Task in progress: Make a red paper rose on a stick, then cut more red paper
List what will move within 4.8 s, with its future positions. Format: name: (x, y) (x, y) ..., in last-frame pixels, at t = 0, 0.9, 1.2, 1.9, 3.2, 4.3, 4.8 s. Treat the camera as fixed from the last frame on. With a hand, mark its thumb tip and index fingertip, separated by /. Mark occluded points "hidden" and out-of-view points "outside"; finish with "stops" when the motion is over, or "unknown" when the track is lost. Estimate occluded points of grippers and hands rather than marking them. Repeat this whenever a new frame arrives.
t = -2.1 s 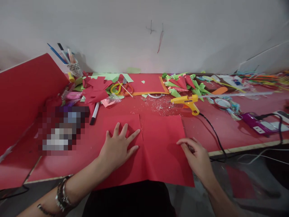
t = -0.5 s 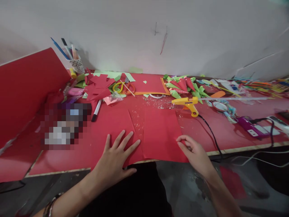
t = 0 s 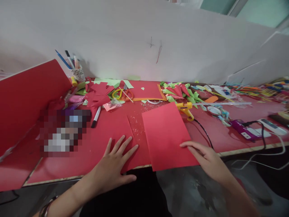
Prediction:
red paper half-sheet: (168, 136) (147, 134) (150, 140) (142, 111) (129, 119) (114, 103) (88, 92)
red paper half-sheet: (116, 143) (110, 143) (112, 147) (114, 160) (114, 160) (114, 160) (113, 145)
left hand: (134, 175)/(138, 146) (118, 165)/(123, 139) (104, 171)/(126, 156) (125, 126)/(127, 128) (130, 127)/(134, 124) (118, 113)/(117, 125) (101, 103)/(105, 112)
right hand: (187, 146)/(180, 146) (166, 143)/(155, 138) (170, 147)/(160, 147) (168, 106)/(168, 98) (129, 118)/(132, 110) (125, 140)/(125, 131) (127, 155)/(126, 156)

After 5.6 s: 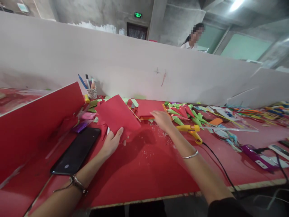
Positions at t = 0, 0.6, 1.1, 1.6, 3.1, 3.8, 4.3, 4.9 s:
red paper half-sheet: (118, 116) (142, 140) (141, 147) (141, 150) (143, 160) (144, 154) (142, 150) (140, 142)
left hand: (124, 127)/(124, 139) (140, 150)/(140, 159) (140, 149)/(142, 143) (139, 148)/(140, 149) (141, 151)/(141, 159) (143, 154)/(143, 174) (142, 150)/(140, 170) (142, 144)/(139, 163)
right hand: (156, 116)/(150, 113) (149, 137)/(145, 134) (144, 143)/(141, 143) (143, 145)/(142, 144) (154, 131)/(155, 143) (155, 130)/(150, 137) (152, 132)/(149, 142) (149, 135)/(147, 147)

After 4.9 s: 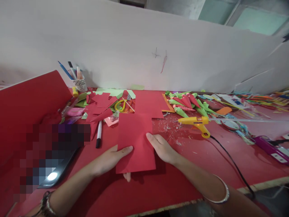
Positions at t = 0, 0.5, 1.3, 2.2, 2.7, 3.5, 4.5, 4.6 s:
red paper half-sheet: (135, 143) (134, 140) (136, 141) (133, 146) (131, 149) (136, 144) (150, 180) (153, 177)
left hand: (137, 146)/(134, 169) (134, 144)/(136, 159) (136, 146)/(136, 157) (131, 137)/(132, 138) (122, 135)/(121, 134) (123, 143)/(125, 130) (120, 152)/(115, 158) (109, 143)/(106, 150)
right hand: (146, 133)/(144, 148) (144, 137)/(146, 149) (141, 141)/(139, 144) (143, 138)/(143, 145) (141, 140)/(149, 148) (147, 132)/(154, 141) (152, 162)/(158, 170) (156, 159)/(162, 167)

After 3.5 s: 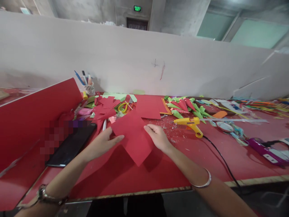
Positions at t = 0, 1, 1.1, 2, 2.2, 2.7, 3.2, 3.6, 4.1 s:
red paper half-sheet: (134, 136) (142, 161) (145, 158) (144, 169) (141, 165) (137, 166) (133, 167) (136, 171) (136, 159)
left hand: (124, 134)/(125, 124) (121, 139)/(117, 145) (112, 133)/(110, 139) (138, 151)/(127, 161) (135, 154)/(129, 159) (117, 155)/(114, 158) (123, 151)/(127, 147) (121, 195)/(133, 161) (106, 161)/(128, 148)
right hand: (144, 127)/(149, 135) (144, 146)/(150, 154) (148, 144)/(153, 152) (146, 150)/(148, 156) (152, 151)/(156, 157) (173, 141)/(174, 147) (149, 192)/(146, 162) (147, 199)/(143, 163) (149, 167)/(144, 149)

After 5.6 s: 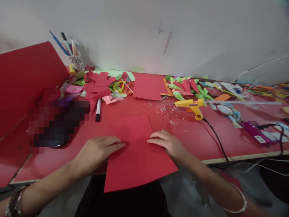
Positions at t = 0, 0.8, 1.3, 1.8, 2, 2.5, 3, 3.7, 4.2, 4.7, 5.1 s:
red paper half-sheet: (135, 151) (131, 129) (131, 128) (128, 128) (128, 130) (128, 130) (131, 141) (131, 158) (135, 157) (132, 149) (133, 150)
left hand: (114, 152)/(125, 146) (114, 141)/(112, 134) (119, 147)/(135, 143) (113, 151)/(132, 146) (99, 153)/(124, 148) (82, 159)/(112, 154) (117, 167)/(128, 140) (122, 160)/(121, 161) (114, 151)/(116, 152) (125, 141)/(125, 136) (114, 133)/(108, 138)
right hand: (154, 146)/(146, 142) (150, 135)/(157, 139) (147, 139)/(137, 134) (145, 151)/(135, 143) (151, 147)/(142, 141) (162, 142)/(153, 139) (141, 169)/(133, 136) (144, 154)/(138, 153) (163, 132)/(161, 139) (141, 142)/(147, 146) (145, 141)/(153, 149)

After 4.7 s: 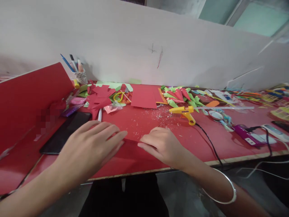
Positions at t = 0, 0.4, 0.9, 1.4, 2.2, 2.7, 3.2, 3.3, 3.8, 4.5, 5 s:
red paper half-sheet: (130, 151) (131, 151) (128, 134) (134, 140) (132, 141) (134, 144) (134, 144) (135, 146) (132, 133) (141, 153) (141, 153)
left hand: (124, 143)/(125, 140) (115, 137)/(111, 142) (124, 140)/(130, 128) (138, 144)/(136, 134) (141, 152)/(136, 137) (139, 148)/(135, 138) (136, 148)/(136, 137) (135, 147)/(136, 134) (137, 137)/(133, 140) (134, 135)/(134, 142) (134, 137)/(138, 141)
right hand: (138, 144)/(144, 149) (141, 142)/(149, 151) (145, 124)/(145, 131) (127, 160)/(133, 136) (128, 161)/(131, 140) (132, 156)/(132, 141) (135, 151)/(135, 140) (137, 148)/(136, 140) (134, 142)/(135, 136) (133, 148)/(137, 139) (133, 147)/(136, 141)

